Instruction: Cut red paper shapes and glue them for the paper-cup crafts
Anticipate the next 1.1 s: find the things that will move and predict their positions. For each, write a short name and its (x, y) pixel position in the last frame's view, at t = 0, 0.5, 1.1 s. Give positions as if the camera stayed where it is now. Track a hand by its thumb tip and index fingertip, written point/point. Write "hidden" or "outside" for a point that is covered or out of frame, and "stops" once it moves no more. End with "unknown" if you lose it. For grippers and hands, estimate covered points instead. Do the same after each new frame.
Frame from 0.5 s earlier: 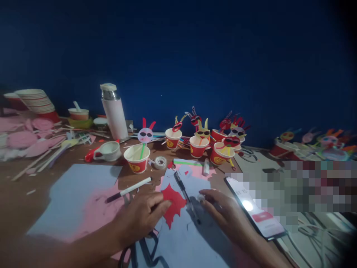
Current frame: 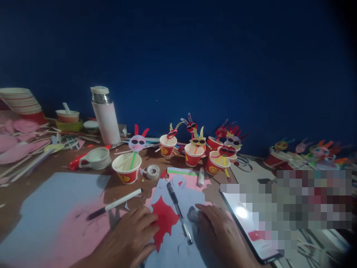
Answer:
black pen: (178, 211) (179, 207) (202, 195)
left hand: (158, 240)/(162, 232) (154, 226)/(160, 228) (159, 235)/(168, 235)
right hand: (204, 215)/(196, 207) (191, 224)/(192, 226) (210, 213)/(210, 221)

